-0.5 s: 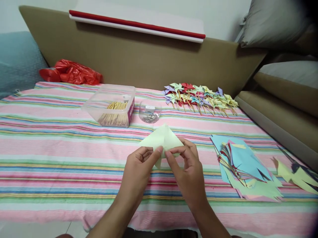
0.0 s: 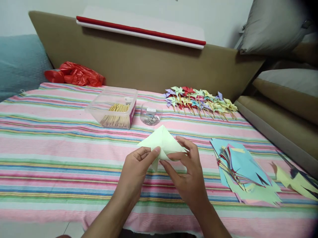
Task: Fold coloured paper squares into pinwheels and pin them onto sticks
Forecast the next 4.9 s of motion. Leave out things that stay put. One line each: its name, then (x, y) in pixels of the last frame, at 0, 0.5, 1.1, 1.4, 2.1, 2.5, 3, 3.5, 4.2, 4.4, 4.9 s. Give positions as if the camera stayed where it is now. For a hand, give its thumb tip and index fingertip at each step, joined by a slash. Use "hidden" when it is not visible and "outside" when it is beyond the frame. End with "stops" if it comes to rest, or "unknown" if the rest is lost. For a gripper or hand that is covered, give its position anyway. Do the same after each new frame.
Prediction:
light green paper pinwheel: (162, 144) (170, 153) (175, 144) (172, 147) (159, 146) (164, 147) (167, 149) (168, 150) (169, 149) (165, 147) (167, 151)
left hand: (161, 147)/(160, 155) (169, 155)/(167, 163) (172, 154)/(169, 149) (168, 151)/(166, 155) (154, 144)/(153, 156) (163, 148)/(160, 158) (169, 154)/(164, 161) (169, 152)/(167, 159) (168, 153)/(162, 165) (163, 149)/(160, 160) (164, 152)/(157, 163)
right hand: (165, 161)/(167, 158) (172, 156)/(167, 151) (175, 147)/(171, 143) (169, 151)/(167, 145) (170, 161)/(164, 161) (173, 157)/(170, 157) (173, 155)/(171, 156) (172, 155)/(172, 157) (172, 156)/(172, 157) (168, 158)/(172, 157) (178, 154)/(184, 138)

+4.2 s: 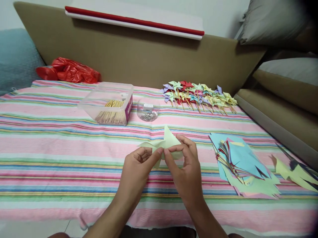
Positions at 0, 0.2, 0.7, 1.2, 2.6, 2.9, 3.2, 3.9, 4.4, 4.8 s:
light green paper pinwheel: (164, 144) (160, 142) (162, 147) (166, 157) (152, 144) (154, 145) (158, 144) (163, 145) (163, 144) (149, 133)
left hand: (163, 148)/(157, 161) (158, 145)/(155, 156) (159, 147)/(153, 158) (163, 157)/(160, 168) (150, 140)/(150, 150) (153, 141)/(151, 152) (157, 144)/(155, 155) (162, 148)/(160, 157) (163, 149)/(158, 159) (148, 138)/(144, 143)
right hand: (167, 151)/(168, 152) (163, 154)/(168, 152) (174, 149)/(180, 133) (165, 158)/(163, 148) (177, 154)/(170, 147) (164, 158)/(158, 159) (169, 151)/(167, 152) (168, 151)/(169, 153) (166, 151)/(168, 153) (191, 138)/(182, 139)

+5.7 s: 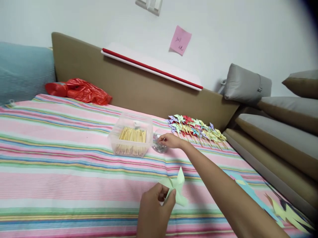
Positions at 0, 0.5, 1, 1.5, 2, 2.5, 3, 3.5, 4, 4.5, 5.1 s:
light green paper pinwheel: (175, 186) (172, 186) (170, 181) (178, 175) (186, 175) (190, 179) (201, 185) (201, 186) (201, 187) (201, 187) (203, 189)
small metal pin: hidden hidden (178, 138) (205, 188) (204, 189) (204, 191) (203, 194) (203, 195) hidden hidden hidden
left hand: (176, 190)/(167, 204) (167, 188)/(164, 202) (168, 183)/(163, 198) (181, 179)/(173, 187) (189, 177)/(180, 187) (194, 182)/(186, 191) (203, 191)/(189, 202) (203, 193)/(195, 203) (204, 195)/(197, 205) stops
right hand: (157, 143)/(158, 143) (155, 146)/(155, 144) (178, 142)/(177, 144) (211, 189)/(202, 181) (202, 200)/(198, 184) (214, 185)/(211, 184) (206, 196)/(204, 198) (208, 196)/(204, 199) (205, 196)/(204, 198) (207, 195)/(206, 197) (212, 195)/(213, 190)

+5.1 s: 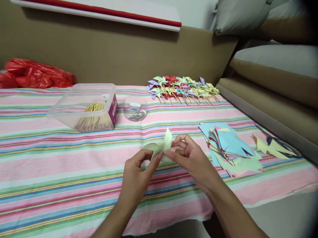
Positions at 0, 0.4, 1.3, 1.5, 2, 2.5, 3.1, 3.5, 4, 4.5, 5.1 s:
light green paper pinwheel: (162, 147) (163, 147) (162, 150) (161, 151) (161, 151) (161, 153) (160, 166) (160, 169) (161, 169) (161, 169) (158, 149)
left hand: (161, 155)/(157, 161) (162, 155)/(159, 160) (155, 156)/(159, 152) (155, 155)/(159, 150) (154, 155)/(158, 151) (152, 158)/(159, 152) (155, 163)/(162, 158) (155, 166)/(161, 162) (156, 167)/(164, 161) (154, 166)/(160, 163) (148, 156)/(150, 144)
right hand: (166, 150)/(173, 145) (165, 151)/(163, 152) (163, 150)/(163, 151) (163, 150)/(163, 151) (164, 150)/(163, 152) (165, 151)/(163, 152) (171, 157)/(162, 157) (170, 161)/(162, 161) (172, 161)/(164, 161) (171, 162)/(164, 162) (165, 150)/(161, 150)

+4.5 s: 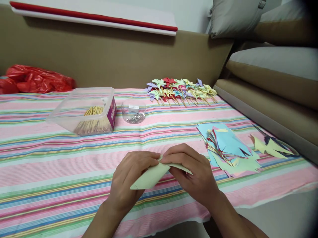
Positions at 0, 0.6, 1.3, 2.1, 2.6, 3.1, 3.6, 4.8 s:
light green paper pinwheel: (159, 171) (156, 151) (167, 128) (187, 126) (180, 120) (183, 123) (152, 146) (149, 155)
wooden stick: hidden hidden hidden hidden (96, 113) (136, 132) (144, 140) (143, 144)
left hand: (152, 168)/(158, 165) (146, 158)/(148, 146) (100, 112)/(97, 111) (99, 117)/(96, 117) (97, 111)/(102, 124) (138, 135)/(143, 143) (141, 149)/(147, 145) (135, 150)/(143, 151)
right hand: (169, 163)/(161, 164) (162, 152)/(159, 152) (166, 128)/(165, 131) (187, 128)/(184, 132) (181, 122)/(178, 124) (178, 128)/(174, 130) (158, 139)/(153, 138) (155, 144)/(152, 144)

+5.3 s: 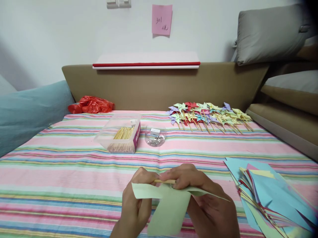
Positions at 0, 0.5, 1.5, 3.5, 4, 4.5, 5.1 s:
light green paper pinwheel: (173, 197) (179, 208) (179, 206) (252, 96) (240, 108) (250, 107) (250, 107)
wooden stick: (161, 181) (157, 191) (163, 190) (263, 109) (254, 116) hidden hidden
light blue paper square: (278, 196) (278, 196) (278, 196) (278, 196) (278, 196) (276, 188) (296, 163)
right hand: (177, 188)/(175, 192) (177, 199)/(177, 198) (176, 199)/(180, 197) (256, 114)/(262, 112) (251, 119)/(257, 116) (276, 205)/(272, 175) outside/(311, 175)

